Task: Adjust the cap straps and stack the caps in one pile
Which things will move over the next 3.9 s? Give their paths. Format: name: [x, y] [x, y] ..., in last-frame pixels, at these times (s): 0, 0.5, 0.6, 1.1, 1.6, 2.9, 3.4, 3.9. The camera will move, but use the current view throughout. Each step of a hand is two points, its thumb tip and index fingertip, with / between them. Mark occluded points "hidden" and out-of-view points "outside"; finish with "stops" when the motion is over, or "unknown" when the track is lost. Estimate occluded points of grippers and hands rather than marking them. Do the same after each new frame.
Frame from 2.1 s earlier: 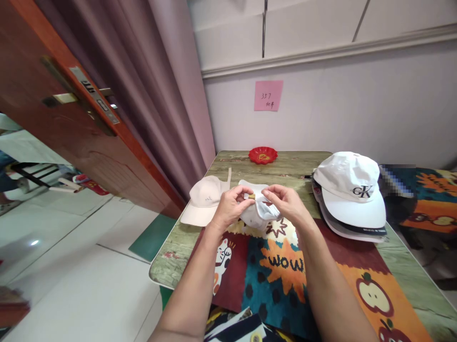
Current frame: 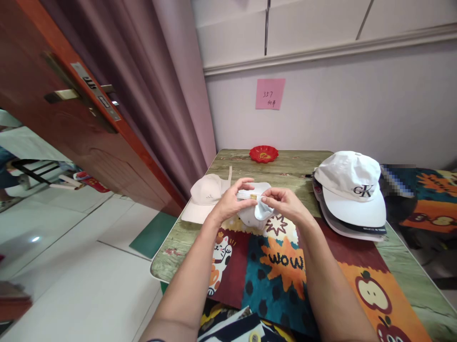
white cap with blue logo: [255, 207] [254, 205] [254, 204] [254, 206] [254, 206] [246, 210] [259, 196] [274, 211]
left hand: [257, 199]/[256, 188] [253, 193]/[250, 200] [252, 193]/[250, 200] [256, 196]/[254, 201] [253, 195]/[251, 200] [222, 211]/[234, 198] [230, 175]/[241, 176] [235, 180]/[260, 177]
right hand: [261, 200]/[263, 204] [273, 200]/[269, 203] [274, 205]/[271, 208] [260, 200]/[264, 205] [266, 199]/[265, 205] [278, 206]/[266, 186] [281, 186]/[274, 188] [291, 180]/[268, 176]

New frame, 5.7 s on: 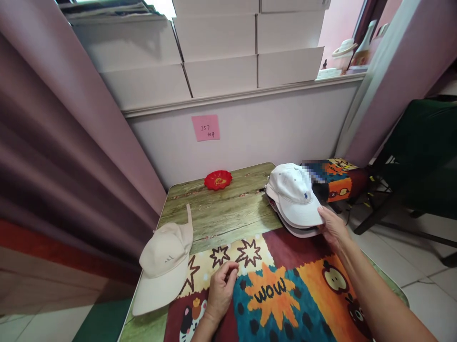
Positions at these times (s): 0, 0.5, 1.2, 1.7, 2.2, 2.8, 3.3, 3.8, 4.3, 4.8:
beige cap: [165, 263] [165, 263] [169, 265] [173, 260] [214, 250] [228, 250] [229, 247] [226, 254] [223, 258] [221, 257]
left hand: [238, 269]/[240, 269] [236, 270]/[240, 270] [164, 238]/[148, 238] [173, 253]/[155, 238] [210, 251]/[186, 228] [201, 240]/[210, 235] [214, 246]/[211, 245] [214, 244]/[214, 244] [215, 248]/[214, 237] [215, 246]/[215, 239]
right hand: [316, 207]/[316, 205] [286, 191]/[311, 175] [244, 251]/[245, 227] [232, 264]/[233, 243] [225, 222]/[219, 221] [243, 216]/[239, 212] [246, 240]/[248, 237] [231, 232]/[231, 235] [217, 244]/[222, 246] [219, 234]/[220, 235]

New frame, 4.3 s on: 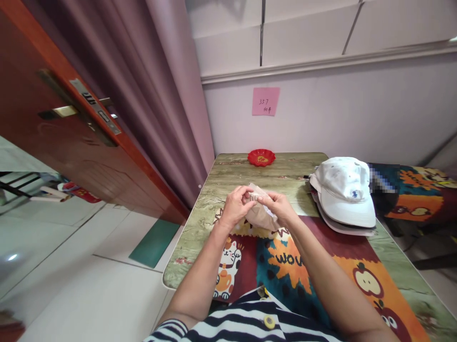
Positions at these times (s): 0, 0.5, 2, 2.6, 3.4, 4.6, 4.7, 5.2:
right hand: [258, 198]/[259, 203] [261, 191]/[259, 194] [259, 198]/[261, 204] [264, 200]/[264, 205] [260, 203]/[263, 208] [265, 206]/[266, 209] stops

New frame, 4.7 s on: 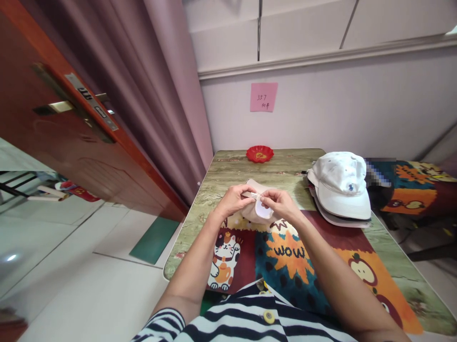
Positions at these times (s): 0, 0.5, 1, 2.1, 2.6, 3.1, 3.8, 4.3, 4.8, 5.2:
left hand: [253, 200]/[257, 195] [253, 193]/[255, 184] [253, 195]/[252, 198] [259, 198]/[258, 189] [256, 195]/[247, 194] [253, 191]/[244, 193] [256, 195]/[250, 195] [257, 198]/[253, 197] [256, 199]/[258, 195] [251, 199]/[249, 197]
right hand: [260, 199]/[261, 203] [260, 199]/[263, 203] [267, 195]/[267, 205] [262, 194]/[266, 200] [258, 196]/[260, 201] [255, 196]/[256, 200] [259, 197]/[260, 201] [259, 198]/[261, 202] [259, 196]/[259, 200] [271, 203]/[272, 209]

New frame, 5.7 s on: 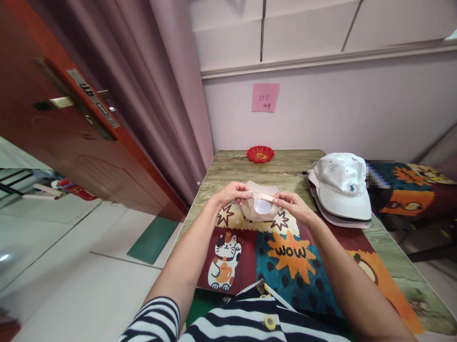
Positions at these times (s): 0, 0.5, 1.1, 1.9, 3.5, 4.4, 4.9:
beige cap: [259, 202] [262, 203] [267, 199] [260, 207] [350, 177] [351, 170] [351, 170]
left hand: [253, 197]/[251, 198] [246, 206]/[248, 196] [238, 171]/[248, 176] [229, 182]/[245, 178] [261, 215]/[262, 218] [266, 192]/[265, 201] [254, 141]/[271, 168]
right hand: [272, 201]/[274, 207] [280, 218]/[278, 211] [292, 182]/[281, 184] [283, 223]/[280, 216] [370, 197]/[373, 193] [326, 180]/[322, 193] [298, 138]/[285, 166]

